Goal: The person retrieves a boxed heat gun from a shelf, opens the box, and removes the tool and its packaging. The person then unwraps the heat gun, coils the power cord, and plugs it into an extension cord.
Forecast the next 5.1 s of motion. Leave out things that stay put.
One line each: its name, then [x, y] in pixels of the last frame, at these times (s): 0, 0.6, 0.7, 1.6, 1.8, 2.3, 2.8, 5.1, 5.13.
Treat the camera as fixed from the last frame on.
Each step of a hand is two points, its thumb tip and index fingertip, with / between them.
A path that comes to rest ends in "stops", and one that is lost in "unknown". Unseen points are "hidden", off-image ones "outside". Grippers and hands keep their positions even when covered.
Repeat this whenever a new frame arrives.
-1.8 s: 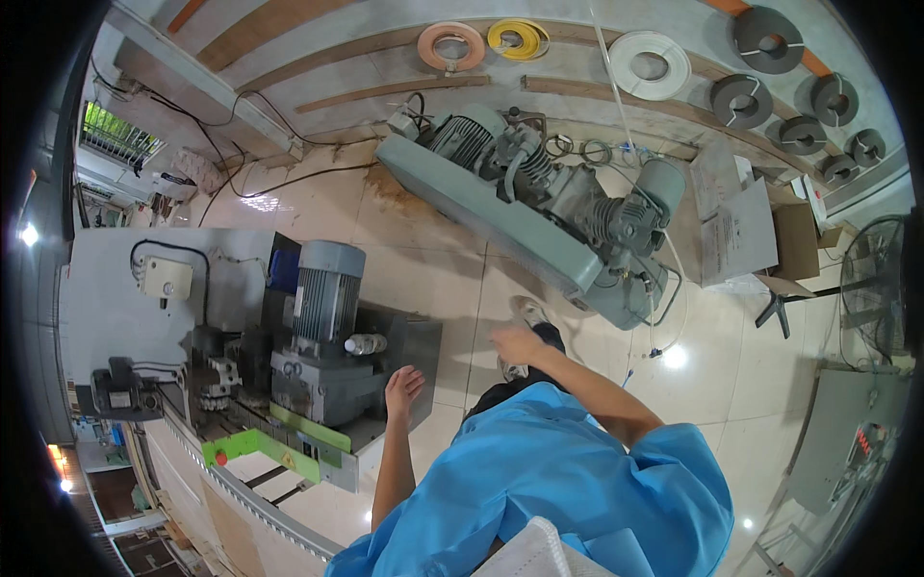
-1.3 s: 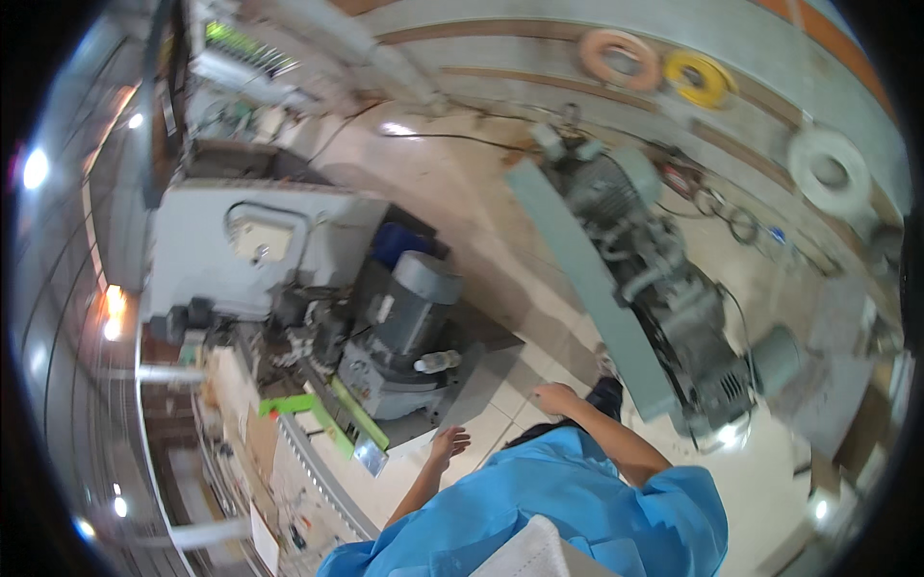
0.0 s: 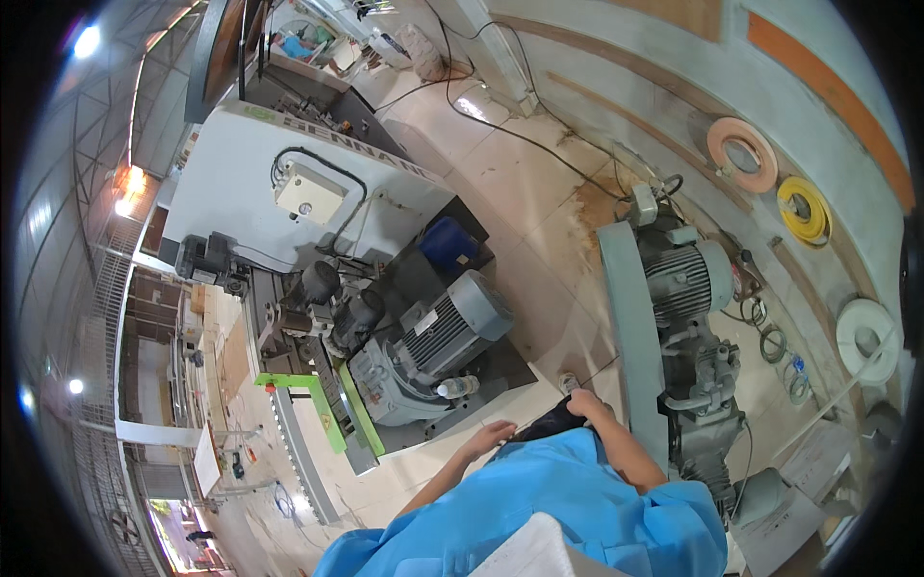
left hand: [512, 429]/[517, 431] [522, 388]/[530, 392] [523, 386]/[529, 390] [515, 435]/[525, 423] [497, 485]/[503, 470] [448, 538]/[454, 527] outside [285, 530]/[285, 528] [287, 531]/[286, 530]
right hand: [571, 406]/[572, 400] [558, 345]/[560, 345] [558, 348]/[560, 348] [586, 344]/[591, 342] [550, 374]/[556, 371] [512, 457]/[523, 452] [454, 492]/[462, 490] [250, 474]/[253, 472] [248, 476]/[250, 474]

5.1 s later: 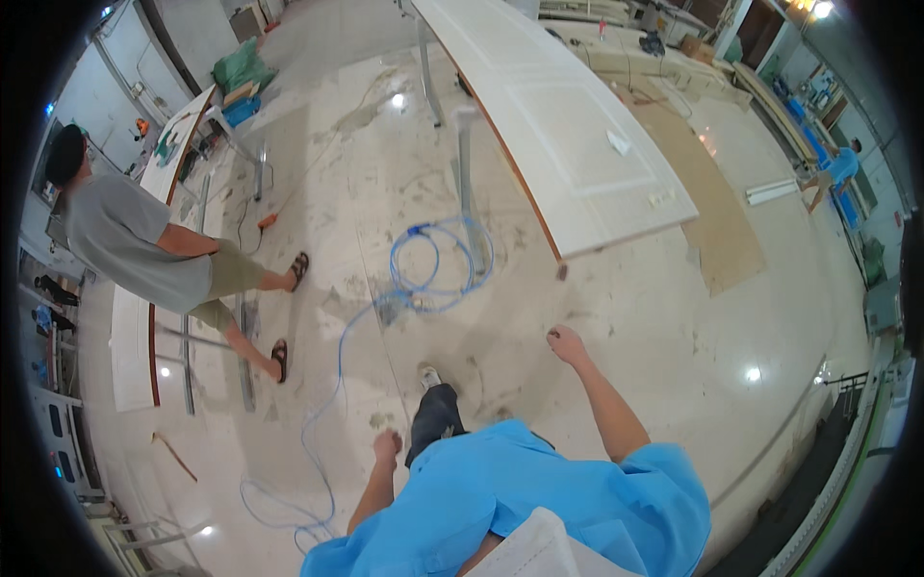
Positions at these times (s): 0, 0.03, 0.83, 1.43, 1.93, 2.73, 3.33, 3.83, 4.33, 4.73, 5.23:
left hand: [393, 425]/[399, 430] [390, 425]/[396, 430] [325, 256]/[329, 264] [317, 245]/[327, 257] [264, 196]/[273, 203] [259, 149]/[265, 153] [231, 96]/[235, 101] [209, 102]/[201, 107] [214, 102]/[208, 107] [189, 114]/[186, 117] [178, 137]/[179, 142]
right hand: [550, 338]/[553, 337] [543, 323]/[546, 322] [427, 224]/[432, 229] [374, 142]/[377, 148] [360, 141]/[362, 146] [344, 97]/[346, 100] [303, 85]/[304, 87] [279, 76]/[280, 78] [224, 96]/[225, 97] [196, 114]/[198, 115] [149, 144]/[151, 146]

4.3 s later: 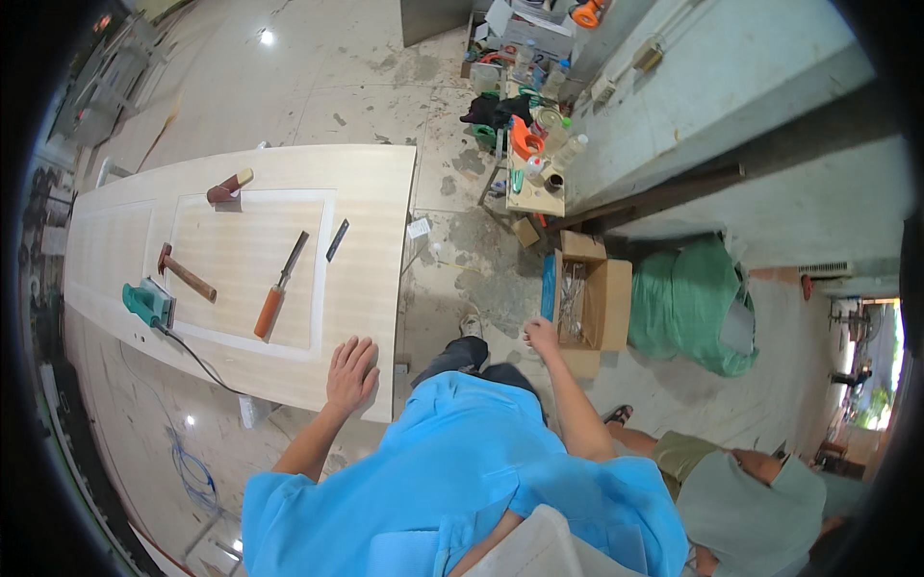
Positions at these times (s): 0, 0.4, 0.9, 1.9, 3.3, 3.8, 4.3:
left hand: [375, 373]/[372, 347] [384, 262]/[375, 250] [391, 188]/[383, 190] outside outside outside outside
right hand: [527, 323]/[525, 323] [502, 224]/[500, 228] [474, 47]/[472, 54] outside unknown

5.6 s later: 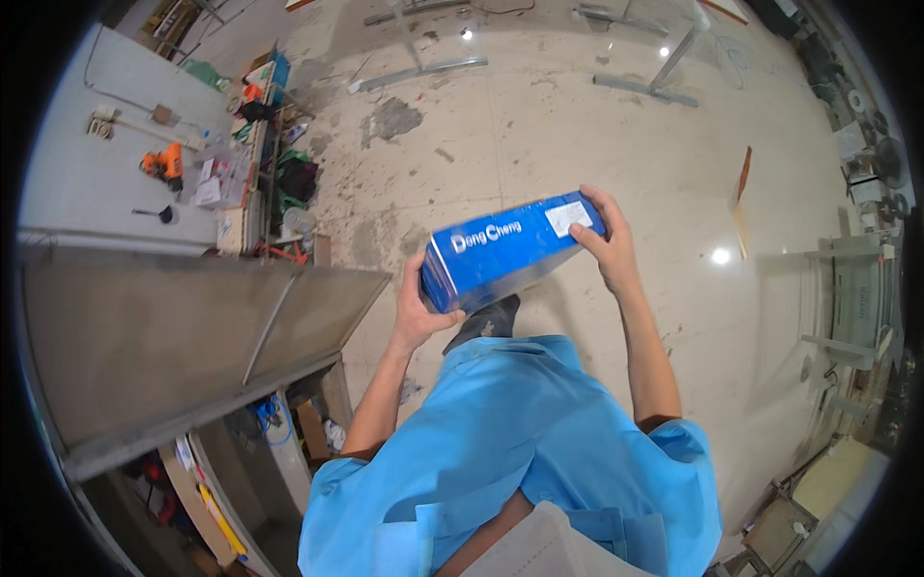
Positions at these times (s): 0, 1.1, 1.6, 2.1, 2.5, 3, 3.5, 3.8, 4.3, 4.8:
blue and yellow DongCheng heat gun box: [511, 251] outside outside outside [329, 6] [327, 7] [325, 9] outside outside outside
left hand: [463, 314]/[434, 251] [405, 9]/outside [314, 1]/[303, 12] [305, 16]/[314, 29] [307, 13]/[308, 27] [305, 15]/[305, 29] [302, 18]/[304, 31] [292, 20]/[303, 32] outside outside
right hand: [575, 227]/[581, 194] outside outside outside outside outside outside outside outside outside

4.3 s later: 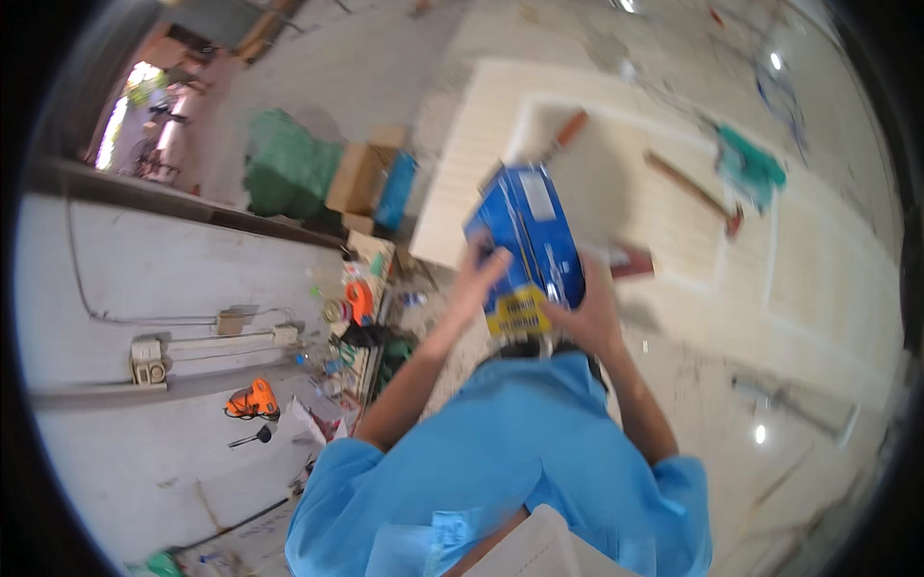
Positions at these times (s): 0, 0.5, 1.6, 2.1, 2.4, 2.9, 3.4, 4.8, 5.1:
blue and yellow DongCheng heat gun box: [525, 250] [517, 250] [500, 261] [501, 257] [515, 252] [552, 257] [575, 246] [582, 258] [587, 264]
left hand: [504, 254]/[490, 236] [538, 252]/[501, 216] [487, 267]/[482, 227] [482, 249]/[461, 205] [485, 206]/[471, 170] [501, 228]/[505, 229] [524, 225]/[535, 235] [518, 259]/[503, 201] [537, 257]/[523, 195]
right hand: [544, 303]/[576, 249] [542, 306]/[574, 251] [507, 320]/[545, 253] [519, 310]/[547, 245] [571, 284]/[584, 227] [632, 196]/[614, 207] [668, 181]/[643, 200] [645, 252]/[653, 216] [634, 250]/[637, 212]

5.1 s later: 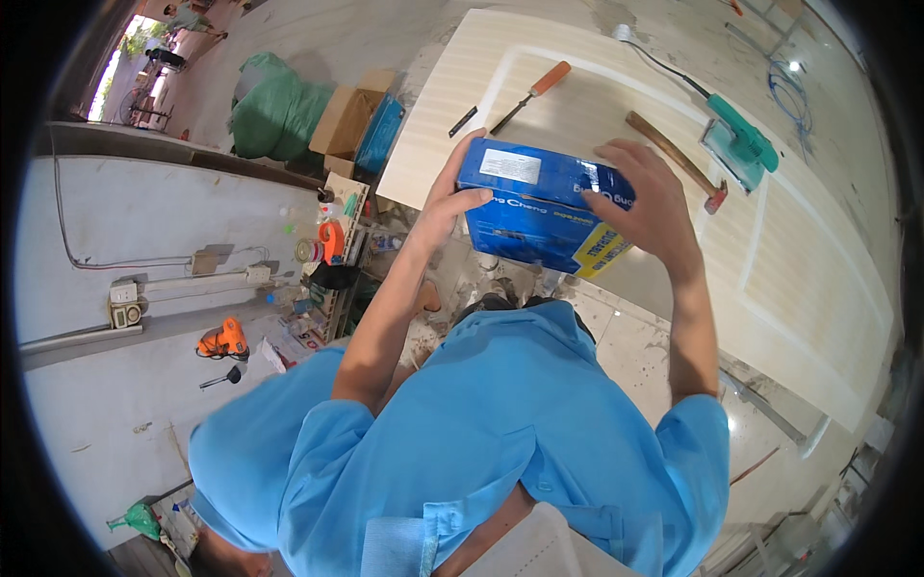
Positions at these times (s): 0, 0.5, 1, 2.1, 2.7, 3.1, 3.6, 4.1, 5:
blue and yellow DongCheng heat gun box: [544, 206] [560, 218] [556, 219] [541, 220] [544, 217] [549, 216] [531, 192] [554, 221] [570, 275]
left hand: [491, 194]/[485, 132] [522, 192]/[514, 124] [523, 178]/[521, 125] [481, 180]/[502, 157] [491, 182]/[504, 167] [489, 184]/[506, 168] [465, 221]/[483, 195] [516, 289]/[529, 266] [664, 222]/[642, 224]
right hand: [596, 196]/[604, 158] [543, 192]/[536, 141] [561, 186]/[538, 148] [596, 175]/[590, 156] [597, 186]/[595, 166] [612, 182]/[620, 158] [570, 192]/[583, 177] [573, 228]/[583, 212] [602, 278]/[606, 269]

